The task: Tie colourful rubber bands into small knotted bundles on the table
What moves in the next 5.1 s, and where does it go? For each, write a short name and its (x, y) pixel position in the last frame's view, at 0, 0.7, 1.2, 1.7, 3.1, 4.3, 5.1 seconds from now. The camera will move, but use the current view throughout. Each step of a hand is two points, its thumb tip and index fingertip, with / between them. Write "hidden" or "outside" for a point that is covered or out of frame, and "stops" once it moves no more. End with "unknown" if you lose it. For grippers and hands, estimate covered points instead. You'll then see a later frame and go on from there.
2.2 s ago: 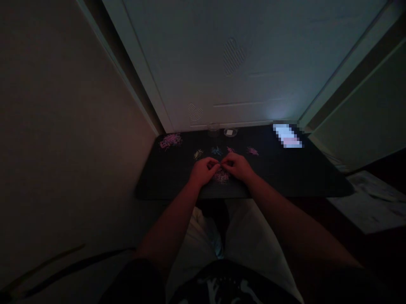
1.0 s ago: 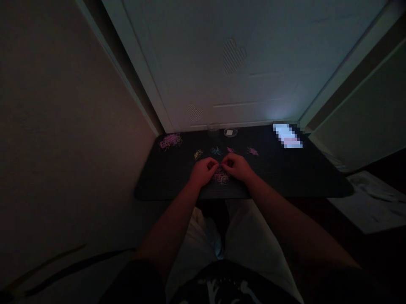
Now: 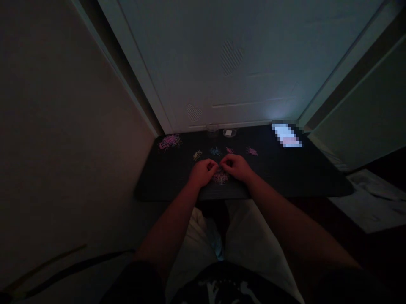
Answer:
right hand: (223, 165)/(221, 165) (220, 166)/(219, 164) (221, 165)/(220, 166) (222, 163)/(223, 165) (224, 166)/(222, 166) (222, 155)/(221, 155) (232, 174)/(230, 168)

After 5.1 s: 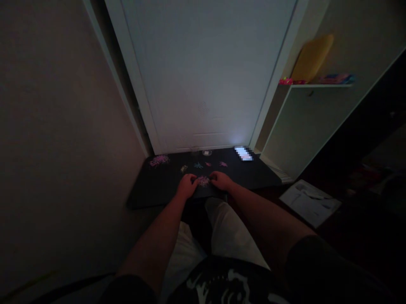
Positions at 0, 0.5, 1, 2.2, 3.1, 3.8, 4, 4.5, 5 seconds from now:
left hand: (198, 180)/(197, 178) (194, 189)/(194, 190) (194, 190)/(193, 190) (201, 179)/(202, 177) stops
right hand: (211, 181)/(210, 177) (216, 184)/(213, 182) (216, 183)/(214, 178) (202, 173)/(202, 175) (202, 176)/(200, 175) stops

